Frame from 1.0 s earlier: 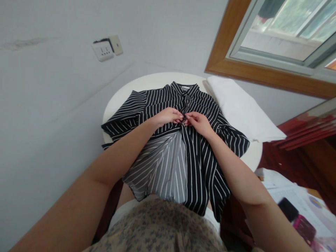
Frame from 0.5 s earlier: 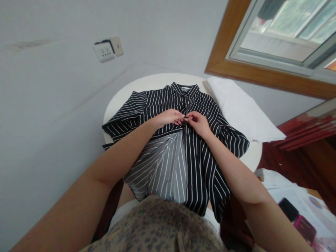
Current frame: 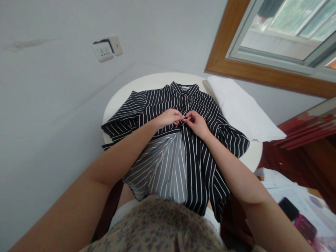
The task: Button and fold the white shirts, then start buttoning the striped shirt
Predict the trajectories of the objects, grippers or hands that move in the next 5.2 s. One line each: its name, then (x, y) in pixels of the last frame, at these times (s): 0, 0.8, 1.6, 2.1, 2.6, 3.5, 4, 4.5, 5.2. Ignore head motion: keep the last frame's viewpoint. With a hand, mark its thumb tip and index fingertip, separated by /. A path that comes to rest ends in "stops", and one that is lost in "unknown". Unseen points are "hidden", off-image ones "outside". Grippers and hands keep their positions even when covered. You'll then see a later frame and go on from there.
black shirt with white stripes: (181, 137) (181, 136) (180, 138) (182, 138) (181, 142) (181, 130) stops
left hand: (184, 117)/(183, 121) (183, 117)/(184, 118) (173, 130)/(176, 131) (176, 140)/(177, 139) (181, 141)/(179, 140) (178, 109)/(178, 111) (182, 107)/(181, 110) (183, 110)/(182, 113) (182, 112)/(183, 113)
right hand: (184, 120)/(186, 118) (186, 113)/(189, 122) (185, 130)/(187, 135) (190, 133)/(185, 133) (184, 138)/(186, 135) (187, 111)/(189, 117) (183, 111)/(185, 112) (186, 114)/(189, 114) (187, 112)/(184, 110)

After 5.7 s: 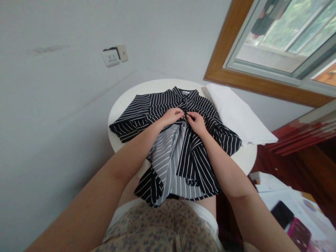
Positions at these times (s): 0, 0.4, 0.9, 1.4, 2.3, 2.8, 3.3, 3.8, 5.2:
left hand: (182, 114)/(184, 117) (183, 115)/(183, 118) (182, 116)/(184, 119) (185, 116)/(184, 119) (183, 116)/(183, 119) (185, 118)/(185, 118) (178, 120)/(179, 120) (177, 130)/(174, 127) (184, 141)/(181, 139)
right hand: (187, 116)/(184, 114) (188, 115)/(183, 117) (186, 117)/(185, 115) (187, 117)/(185, 116) (187, 113)/(187, 117) (187, 113)/(189, 120) (197, 104)/(194, 106) (188, 127)/(188, 132) (198, 130)/(203, 134)

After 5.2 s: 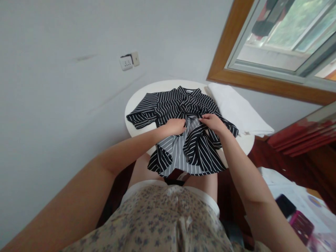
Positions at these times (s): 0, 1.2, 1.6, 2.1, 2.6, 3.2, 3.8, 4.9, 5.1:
left hand: (186, 130)/(184, 129) (187, 119)/(189, 121) (188, 120)/(190, 122) (189, 120)/(190, 122) (189, 120)/(190, 122) (188, 120)/(190, 122) (191, 116)/(189, 121) (187, 114)/(187, 118) (187, 114)/(188, 118)
right hand: (198, 120)/(203, 124) (194, 121)/(192, 117) (194, 121)/(191, 118) (193, 122)/(190, 119) (193, 117)/(188, 120) (190, 119)/(189, 119) (190, 119)/(189, 119) (191, 116)/(189, 115) (190, 116)/(189, 115)

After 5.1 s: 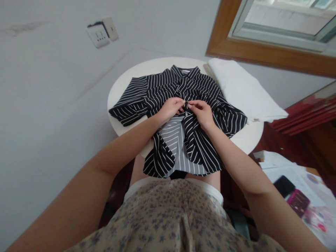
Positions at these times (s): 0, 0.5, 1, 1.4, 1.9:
left hand: (185, 102)/(186, 106) (185, 103)/(185, 107) (188, 105)/(188, 105) (175, 113)/(173, 113) (176, 112)/(177, 112)
right hand: (189, 105)/(187, 103) (190, 105)/(189, 104) (192, 100)/(191, 104) (185, 115)/(180, 113) (199, 120)/(194, 120)

